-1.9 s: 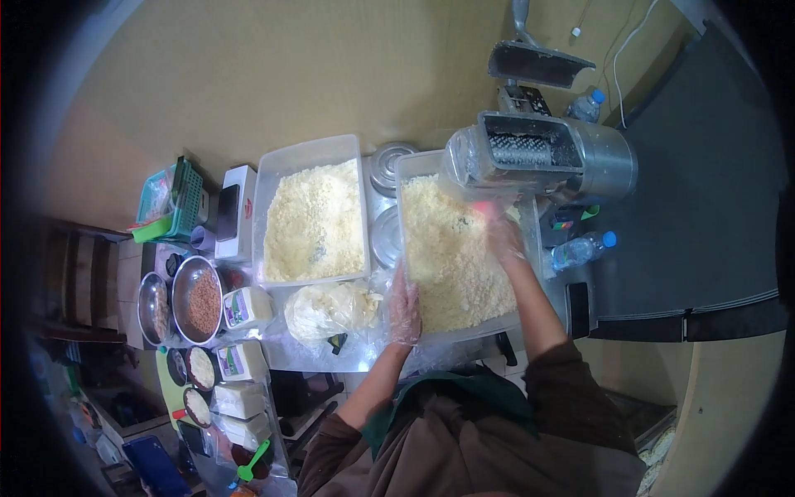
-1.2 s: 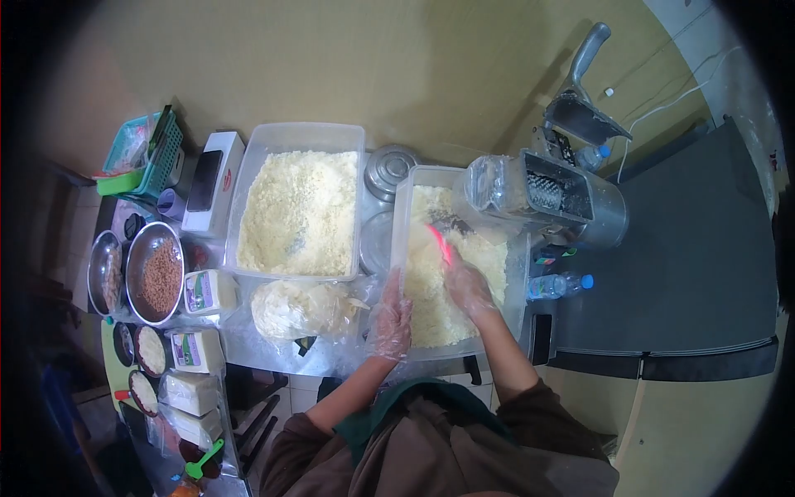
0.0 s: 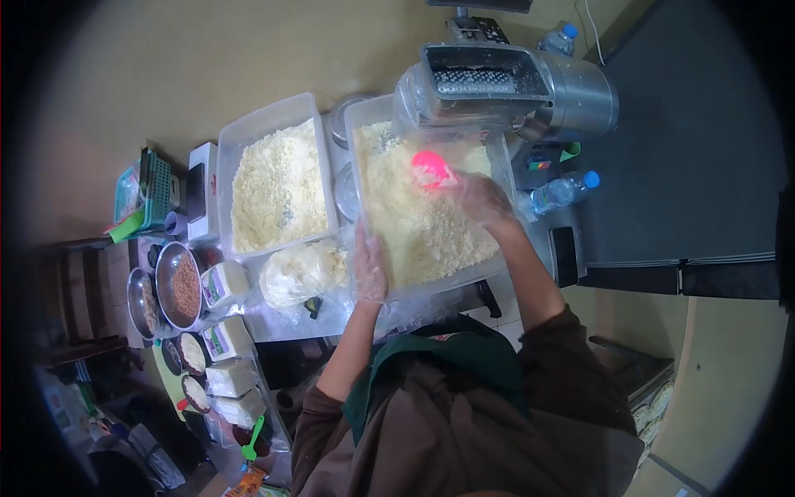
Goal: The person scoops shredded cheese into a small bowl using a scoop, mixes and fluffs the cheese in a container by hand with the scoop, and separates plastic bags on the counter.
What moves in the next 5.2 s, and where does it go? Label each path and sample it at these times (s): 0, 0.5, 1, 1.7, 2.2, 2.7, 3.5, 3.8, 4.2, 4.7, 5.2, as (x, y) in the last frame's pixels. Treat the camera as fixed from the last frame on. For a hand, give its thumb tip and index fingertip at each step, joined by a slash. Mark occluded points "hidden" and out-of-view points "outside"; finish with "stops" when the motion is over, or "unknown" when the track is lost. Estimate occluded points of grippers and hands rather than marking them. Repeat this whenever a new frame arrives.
pink plastic scoop: (431, 170) (457, 191) (481, 173) (438, 178) (419, 152) (381, 161) (442, 170) (450, 180) (479, 185) (445, 206) (446, 240)
right hand: (441, 192)/(443, 179) (481, 213)/(483, 211) (479, 205)/(486, 179) (446, 204)/(453, 189) (431, 166)/(436, 165) (403, 172)/(405, 156) (454, 192)/(453, 188) (454, 200)/(456, 198) (488, 209)/(491, 203) (464, 224)/(463, 216) (473, 234)/(477, 221)

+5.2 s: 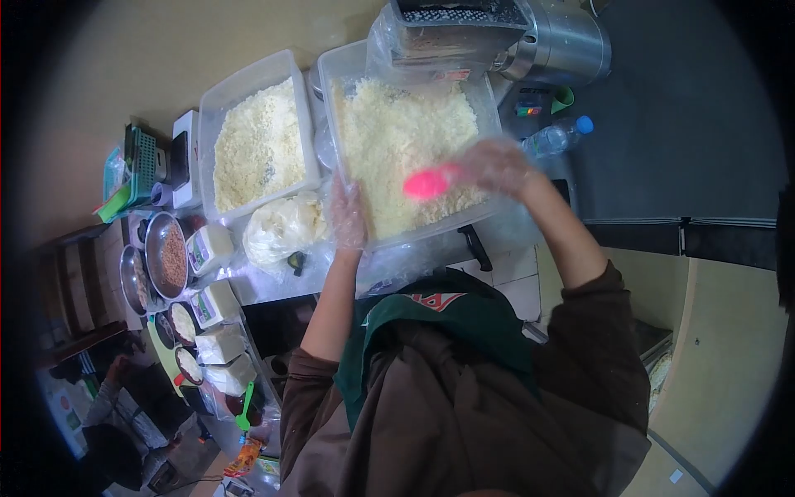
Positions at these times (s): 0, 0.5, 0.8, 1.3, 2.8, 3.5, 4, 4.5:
pink plastic scoop: (427, 184) (468, 170) (453, 191) hidden (452, 122) (411, 166) (416, 175) (392, 198)
left hand: (357, 182)/(340, 162) (355, 181)/(336, 158) (358, 185)/(338, 161) (357, 187)/(338, 161) (359, 185)/(340, 160) (359, 189)/(341, 158) (359, 188)/(357, 153) (359, 181)/(356, 156)
right hand: (456, 176)/(461, 164) (485, 180)/(487, 178) (456, 201)/(466, 205) (437, 187)/(439, 193) (491, 133)/(483, 129) (431, 190)/(433, 187) (439, 184)/(440, 177) (419, 194)/(422, 183)

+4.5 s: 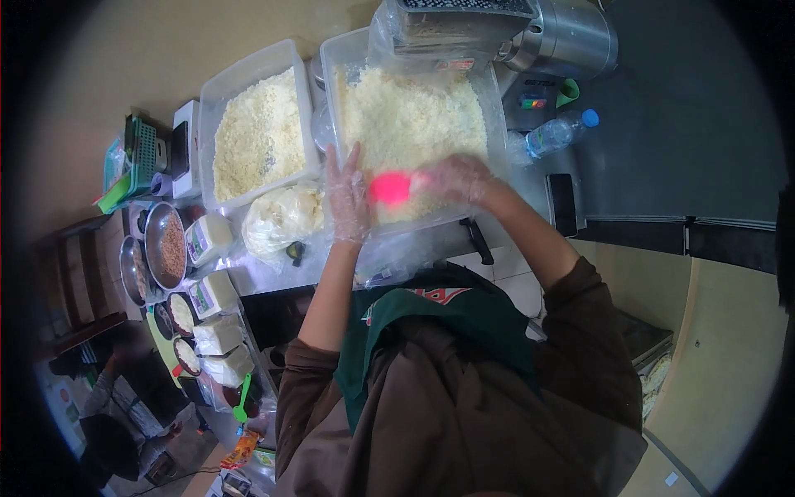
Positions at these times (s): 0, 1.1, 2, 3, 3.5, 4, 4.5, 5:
pink plastic scoop: (393, 188) hidden (423, 156) (424, 144) (366, 126) (406, 118) (365, 108) (409, 129)
left hand: (359, 170)/(357, 144) (358, 176)/(338, 152) (358, 173)/(339, 150) stops
right hand: (421, 184)/(423, 173) (438, 197)/(440, 198) (434, 168)/(421, 157) (445, 158)/(438, 143) (402, 141)/(398, 130) (415, 136)/(415, 125) (391, 125)/(397, 131) (429, 143)/(430, 134)

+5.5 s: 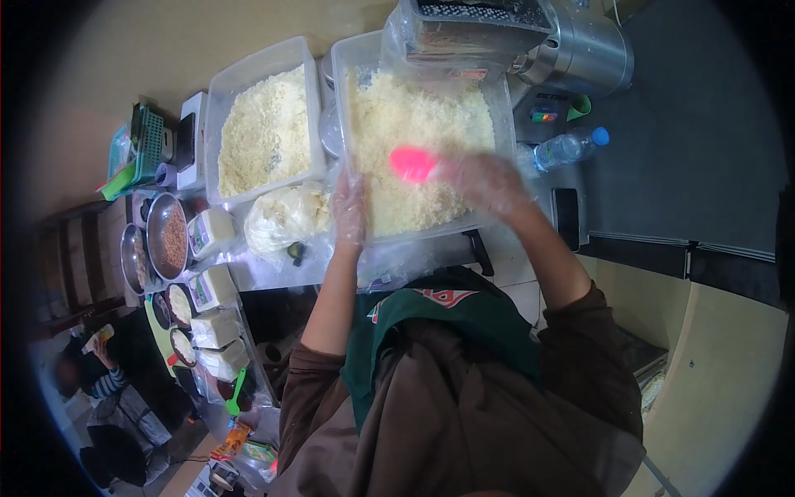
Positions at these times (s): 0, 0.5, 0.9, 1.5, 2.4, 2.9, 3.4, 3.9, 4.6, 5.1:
pink plastic scoop: (414, 164) (436, 162) (377, 159) (424, 153) (403, 165) (387, 138) (402, 146) (438, 121) (374, 102) (433, 119)
left hand: (362, 174)/(351, 154) (362, 177)/(352, 158) (368, 181)/(354, 161) (372, 181)/(359, 162) (370, 180)/(356, 160) (371, 179)/(355, 156) (374, 176)/(357, 154) (370, 182)/(358, 163) (374, 185)/(355, 164) (375, 186)/(358, 161)
right hand: (440, 178)/(443, 172) (437, 178)/(439, 180) (406, 165)/(401, 168) (429, 167)/(432, 165) (425, 176)/(433, 174) (405, 147)/(414, 150) (422, 146)/(434, 150) (454, 130)/(463, 137) (395, 115)/(398, 122) (445, 145)/(464, 144)

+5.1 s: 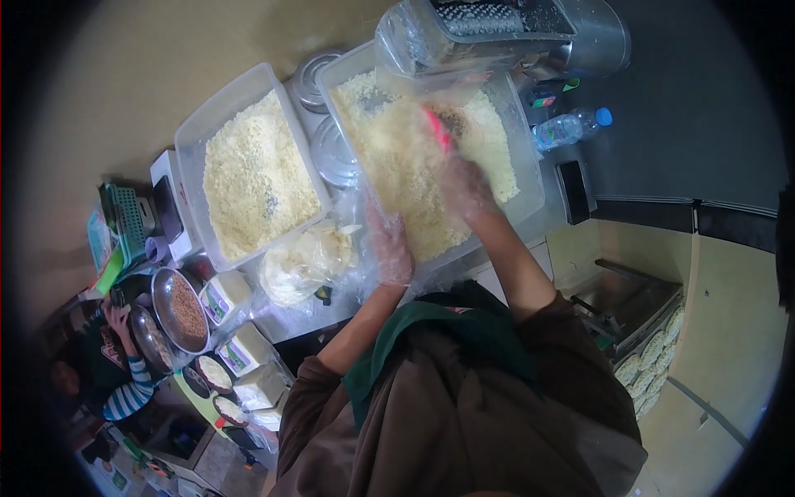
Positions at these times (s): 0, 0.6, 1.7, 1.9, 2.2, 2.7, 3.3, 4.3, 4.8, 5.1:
pink plastic scoop: (437, 128) (415, 116) (417, 127) (441, 110) (441, 120) (475, 146) (473, 128) (428, 149) (435, 138) (440, 132)
clear plastic tub of shredded cheese: (430, 153) (424, 150) (430, 147) (428, 147) (431, 146) (435, 148) (433, 140) (411, 113) (404, 120) (402, 119)
left hand: (399, 215)/(370, 191) (404, 219)/(371, 192) (401, 216)/(371, 196) (398, 216)/(371, 195) (397, 212)/(367, 192) (368, 212)/(363, 198) (372, 196)/(364, 198) (334, 161)/(314, 140) (322, 153)/(307, 136) (320, 153)/(308, 137)
right hand: (458, 155)/(474, 147) (431, 144)/(443, 112) (443, 150)/(440, 131) (456, 120)/(456, 112) (465, 134)/(460, 118) (507, 176)/(500, 145) (490, 156)/(489, 144) (456, 149)/(453, 150) (461, 142)/(462, 139) (456, 141)/(458, 131)

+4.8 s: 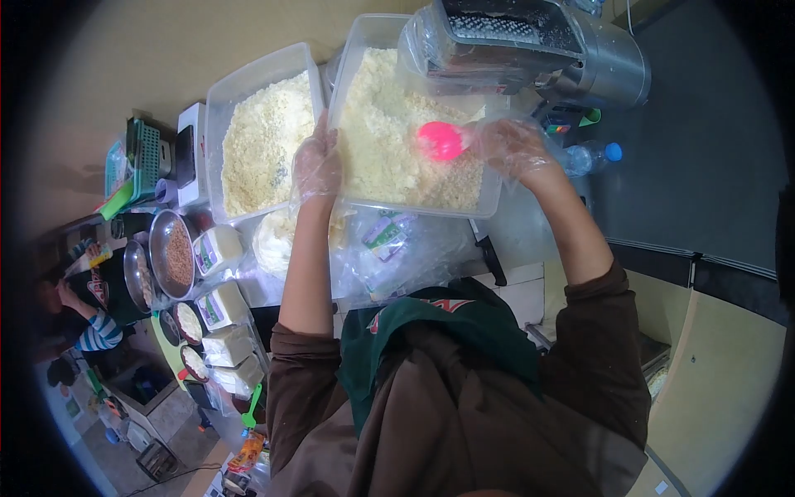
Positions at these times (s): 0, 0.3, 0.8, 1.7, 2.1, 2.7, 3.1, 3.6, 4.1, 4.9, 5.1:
pink plastic scoop: (441, 140) (448, 136) (387, 118) (459, 164) (450, 144) (432, 107) (410, 141) (432, 122) (414, 161) (414, 140) (397, 145)
right hand: (465, 148)/(467, 147) (461, 147)/(467, 139) (406, 135)/(419, 134) (466, 167)/(473, 166) (414, 193)/(426, 202) (459, 138)/(461, 137) (450, 150)/(445, 139) (444, 141)/(439, 134) (447, 170)/(454, 161) (435, 154)/(439, 155) (422, 150)/(434, 151)

